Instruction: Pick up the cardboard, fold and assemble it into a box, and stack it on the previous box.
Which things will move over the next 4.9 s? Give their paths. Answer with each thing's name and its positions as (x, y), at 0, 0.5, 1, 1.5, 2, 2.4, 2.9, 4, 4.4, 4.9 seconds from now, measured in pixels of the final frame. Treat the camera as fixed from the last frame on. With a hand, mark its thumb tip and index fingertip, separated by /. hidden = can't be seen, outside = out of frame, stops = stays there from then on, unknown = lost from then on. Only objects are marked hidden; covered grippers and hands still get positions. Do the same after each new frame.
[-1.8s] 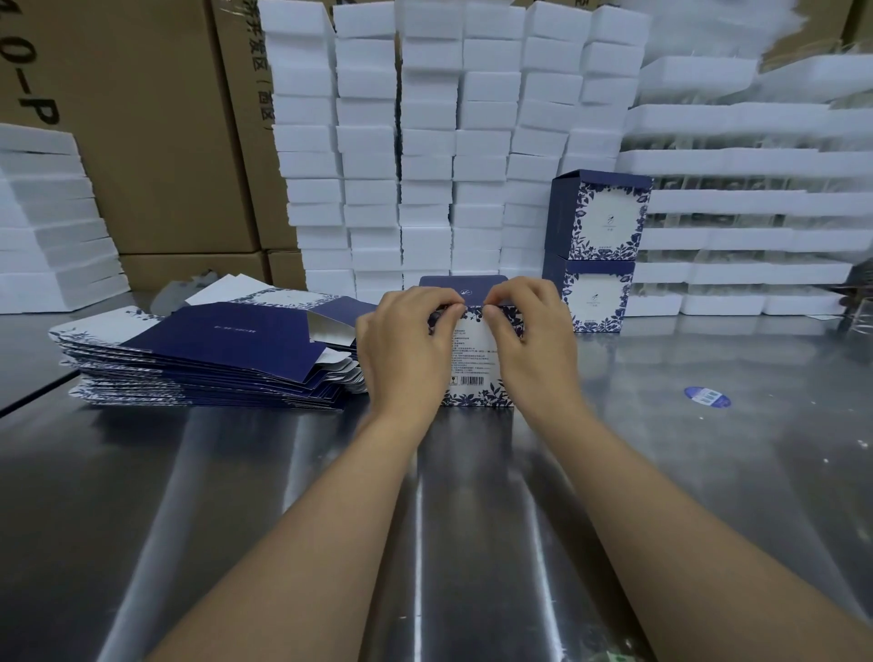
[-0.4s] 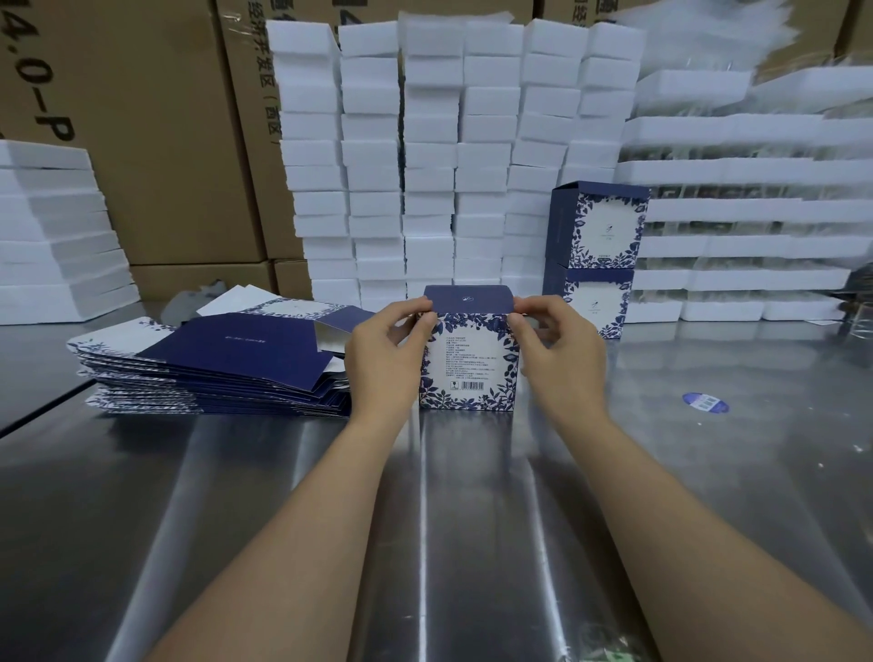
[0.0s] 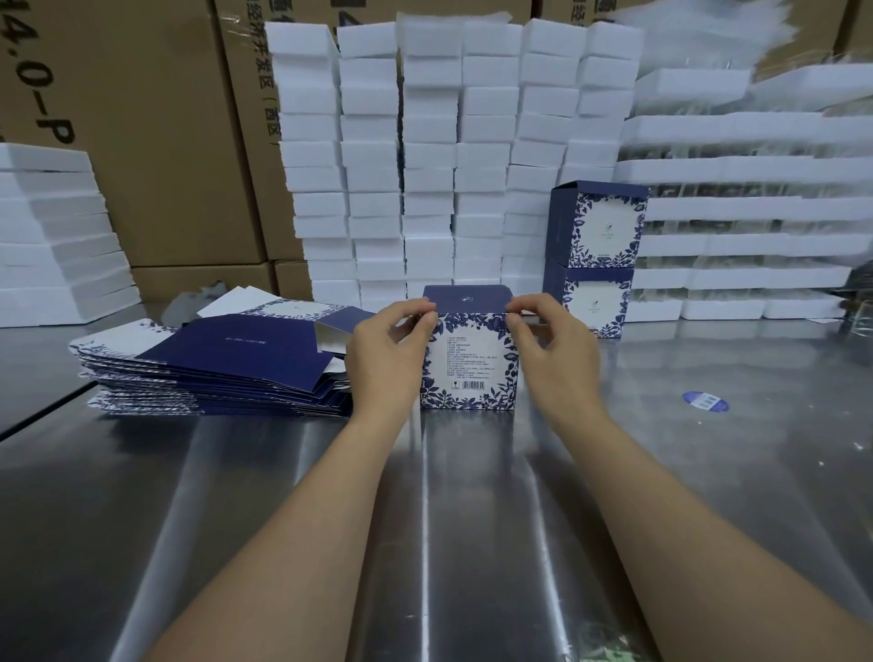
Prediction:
navy floral cardboard box: (468, 349) (469, 349) (469, 349) (471, 346) (476, 331) (470, 342) stops
left hand: (431, 315)/(434, 307) (452, 315)/(456, 307) (431, 319)/(434, 309) (429, 312)/(432, 301) (456, 365)/(448, 294) (462, 361)/(442, 288) (461, 334)/(462, 309) (451, 330)/(454, 332) (440, 323)/(445, 326) (434, 313)/(426, 309)
right hand: (506, 314)/(504, 312) (490, 317)/(492, 311) (516, 316)/(513, 314) (517, 307)/(517, 319) (510, 354)/(515, 288) (497, 342)/(505, 292) (483, 331)/(474, 308) (497, 330)/(490, 337) (501, 327)/(496, 335) (503, 319)/(512, 310)

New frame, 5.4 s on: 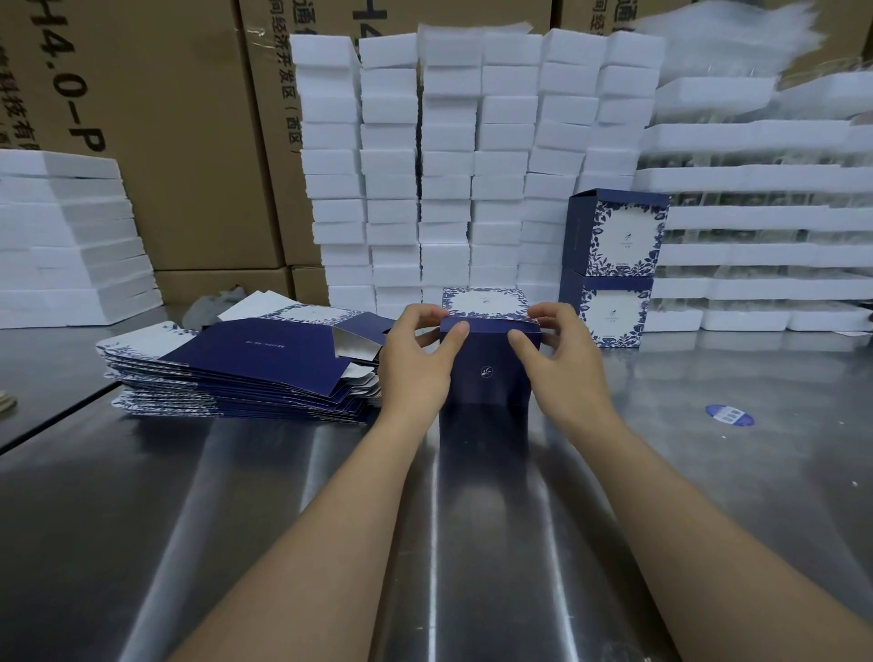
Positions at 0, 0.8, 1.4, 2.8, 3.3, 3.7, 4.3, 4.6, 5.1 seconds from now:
navy floral cardboard box: (486, 347) (475, 354) (438, 325) (550, 337) (568, 310) (635, 97) (617, 141) stops
left hand: (464, 319)/(448, 314) (448, 309)/(432, 294) (399, 277)/(404, 253) (542, 392)/(533, 317) (504, 379)/(496, 336) (501, 382)/(499, 357) stops
right hand: (515, 330)/(527, 314) (513, 336)/(510, 308) (464, 360)/(459, 304) (517, 371)/(591, 301) (532, 354)/(610, 275) (594, 129)/(697, 25) (584, 176)/(672, 111) (589, 177)/(671, 119) (595, 179)/(665, 123)

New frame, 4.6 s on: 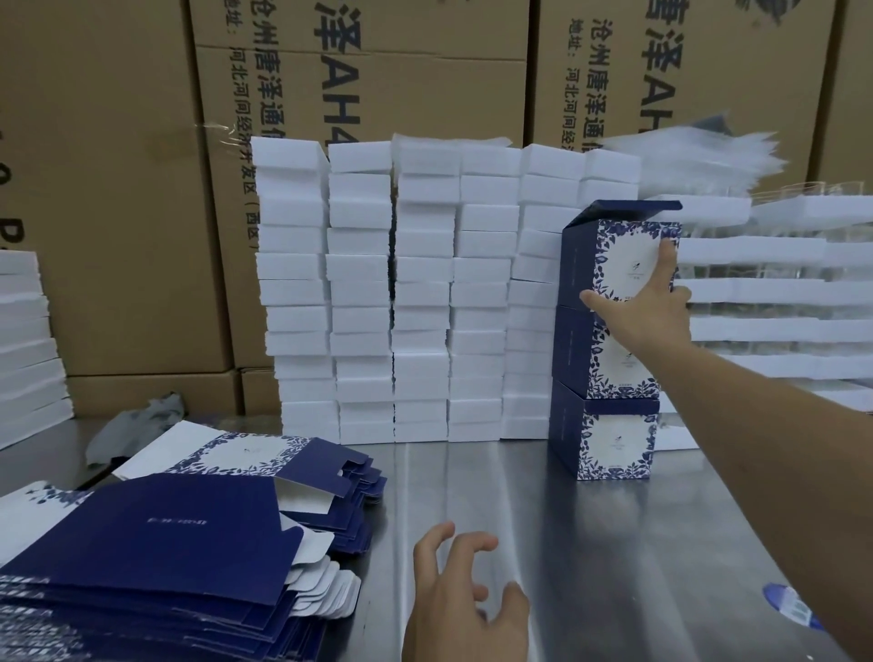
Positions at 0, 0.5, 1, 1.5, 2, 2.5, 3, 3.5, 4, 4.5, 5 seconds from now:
navy floral cardboard box: (164, 525) (164, 525) (164, 525) (164, 525) (164, 525) (137, 536) (141, 541) (167, 514) (418, 398) (456, 388) (520, 425)
left hand: (510, 555)/(491, 527) (510, 564)/(495, 531) (514, 572)/(503, 542) (516, 578)/(525, 571) (272, 516)/(300, 488) (255, 604)/(292, 534) (256, 554)/(279, 505) (185, 560)/(214, 487) (350, 365)/(372, 323) (327, 406)/(329, 381) (412, 525)/(429, 494)
right hand: (585, 294)/(668, 240) (591, 296)/(662, 242) (595, 296)/(673, 258) (517, 567)/(513, 532) (503, 616)/(515, 572) (499, 612)/(513, 590) (497, 616)/(510, 576) (496, 618)/(509, 579) (500, 592)/(517, 589) (512, 529)/(537, 469) (532, 534)/(604, 429)

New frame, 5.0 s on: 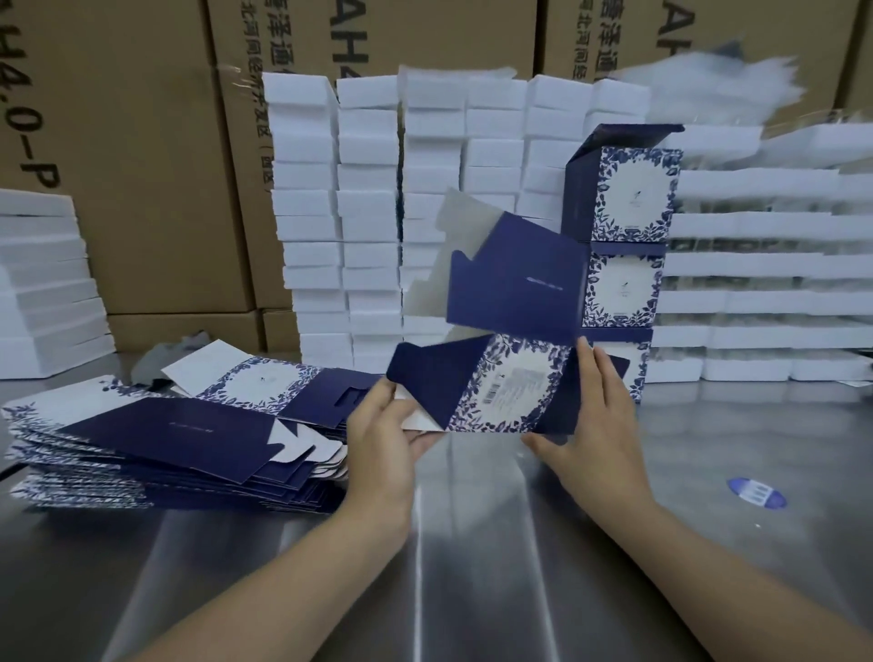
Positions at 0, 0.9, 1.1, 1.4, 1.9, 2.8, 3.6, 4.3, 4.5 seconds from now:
navy floral cardboard box: (511, 334) (529, 374) (536, 378) (525, 386) (507, 398) (501, 403) (516, 380) (499, 428) (493, 427)
left hand: (412, 411)/(428, 386) (448, 449)/(462, 412) (455, 456)/(471, 422) (480, 446)/(479, 421) (454, 443)/(441, 370) (460, 433)/(459, 365) (498, 486)/(470, 392) (450, 442)/(453, 424) (446, 430)/(453, 425)
right hand: (521, 432)/(589, 339) (561, 411)/(583, 365) (561, 412)/(585, 367) (565, 410)/(580, 364) (604, 376)/(582, 383) (572, 384)/(550, 373) (558, 401)/(536, 391) (543, 429)/(536, 406) (542, 421)/(533, 404)

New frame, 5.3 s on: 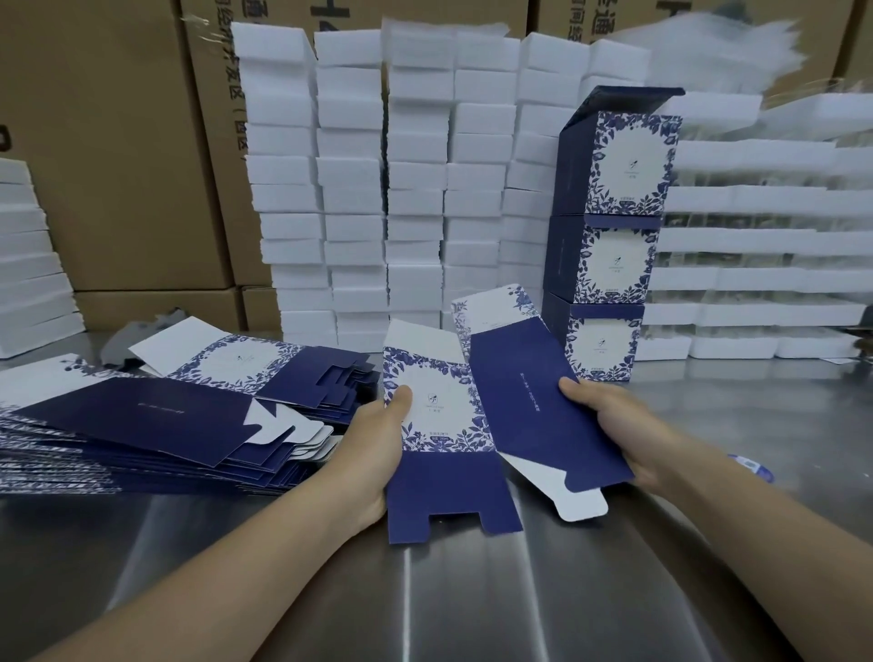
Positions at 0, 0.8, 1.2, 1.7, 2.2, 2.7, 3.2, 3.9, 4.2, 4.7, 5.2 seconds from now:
navy floral cardboard box: (484, 407) (486, 399) (481, 409) (475, 405) (476, 399) (486, 367) (438, 370) (465, 374) (471, 377) (474, 378) (506, 364)
left hand: (407, 385)/(431, 404) (411, 376)/(440, 385) (401, 391)/(426, 399) (427, 403)/(432, 394) (412, 380)/(433, 393) (454, 374)/(425, 327) (381, 384)/(401, 364) (384, 373)/(406, 391) (388, 379)/(397, 326) (417, 416)/(465, 376) (483, 409)/(507, 363)
right hand: (555, 385)/(535, 397) (535, 378)/(512, 387) (532, 402)/(515, 413) (528, 399)/(510, 406) (532, 387)/(511, 398) (552, 357)/(503, 375) (467, 413)/(489, 347) (531, 374)/(514, 377) (553, 388)/(519, 338) (520, 372)/(547, 355) (559, 353)/(578, 370)

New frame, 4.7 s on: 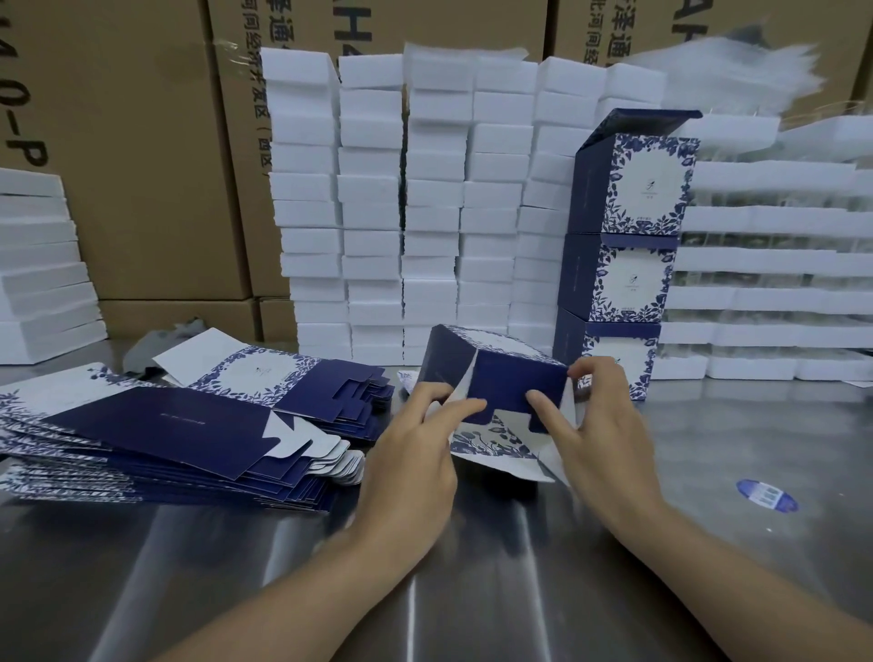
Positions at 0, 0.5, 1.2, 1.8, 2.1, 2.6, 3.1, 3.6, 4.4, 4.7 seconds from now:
navy floral cardboard box: (491, 396) (523, 382) (519, 372) (481, 360) (475, 356) (451, 365) (453, 364) (471, 363) (473, 364) (483, 357)
left hand: (434, 433)/(482, 394) (503, 429)/(528, 385) (504, 415)/(491, 440) (439, 403)/(485, 461) (435, 407)/(479, 461) (441, 410)/(483, 456) (423, 414)/(488, 428) (426, 404)/(477, 440) (427, 395)/(478, 422) (429, 397)/(474, 427)
right hand: (536, 390)/(564, 374) (576, 373)/(595, 390) (475, 428)/(491, 455) (465, 423)/(494, 460) (457, 422)/(488, 463) (467, 419)/(486, 462) (486, 417)/(497, 459) (477, 418)/(483, 455) (479, 409)/(475, 446) (478, 413)/(476, 444)

